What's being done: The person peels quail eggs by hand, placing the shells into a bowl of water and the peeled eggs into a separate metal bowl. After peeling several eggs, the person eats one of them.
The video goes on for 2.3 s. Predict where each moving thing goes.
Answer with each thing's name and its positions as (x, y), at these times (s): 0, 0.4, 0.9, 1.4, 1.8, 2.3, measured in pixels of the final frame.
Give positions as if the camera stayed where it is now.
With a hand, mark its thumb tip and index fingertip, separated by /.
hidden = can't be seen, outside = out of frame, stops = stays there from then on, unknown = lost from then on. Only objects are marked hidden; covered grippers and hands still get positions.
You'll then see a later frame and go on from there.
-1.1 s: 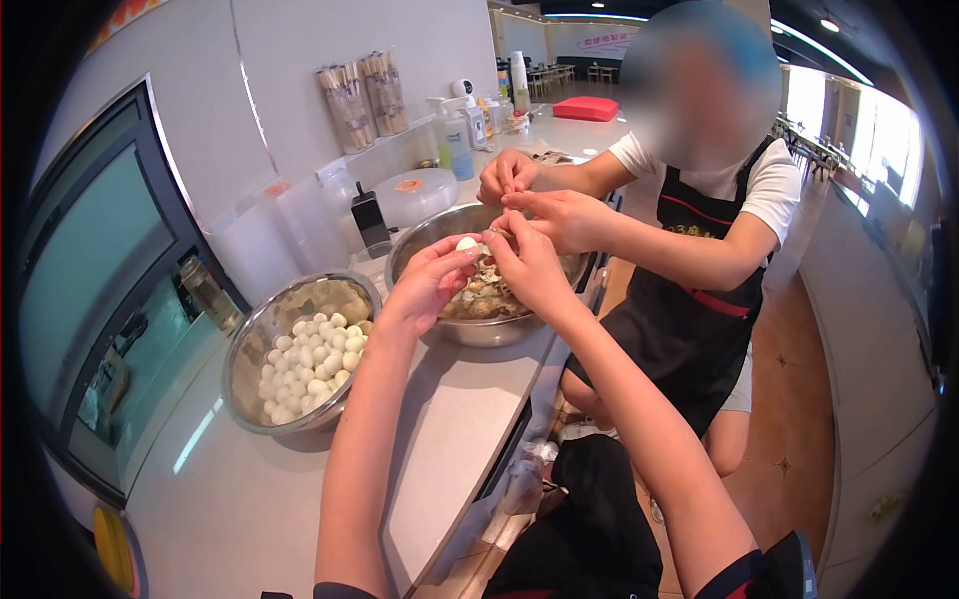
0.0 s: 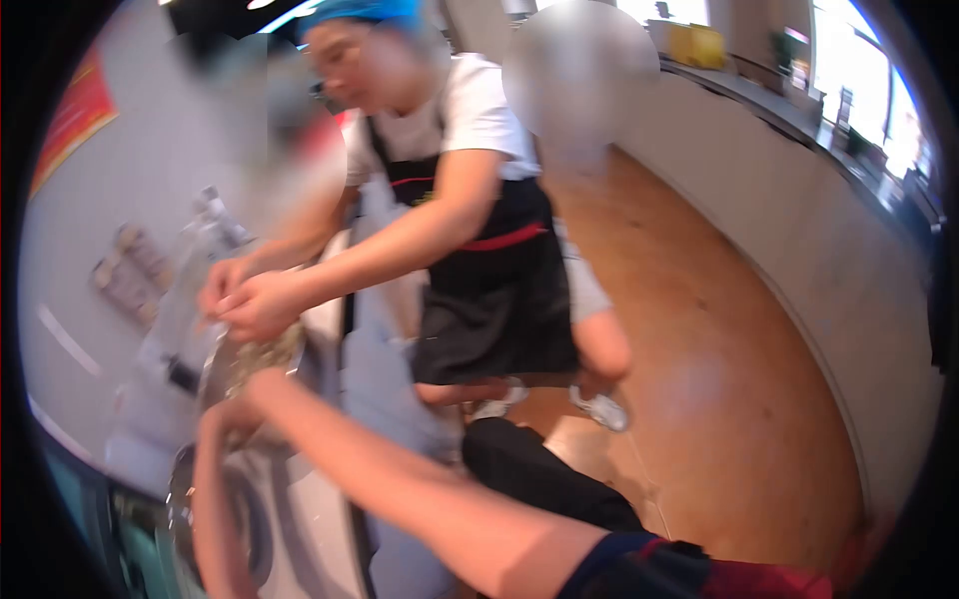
right hand: (267, 397)/(276, 396) (266, 397)/(272, 388) (277, 409)/(280, 392) (273, 412)/(291, 393) (270, 412)/(282, 395) (273, 421)/(276, 407)

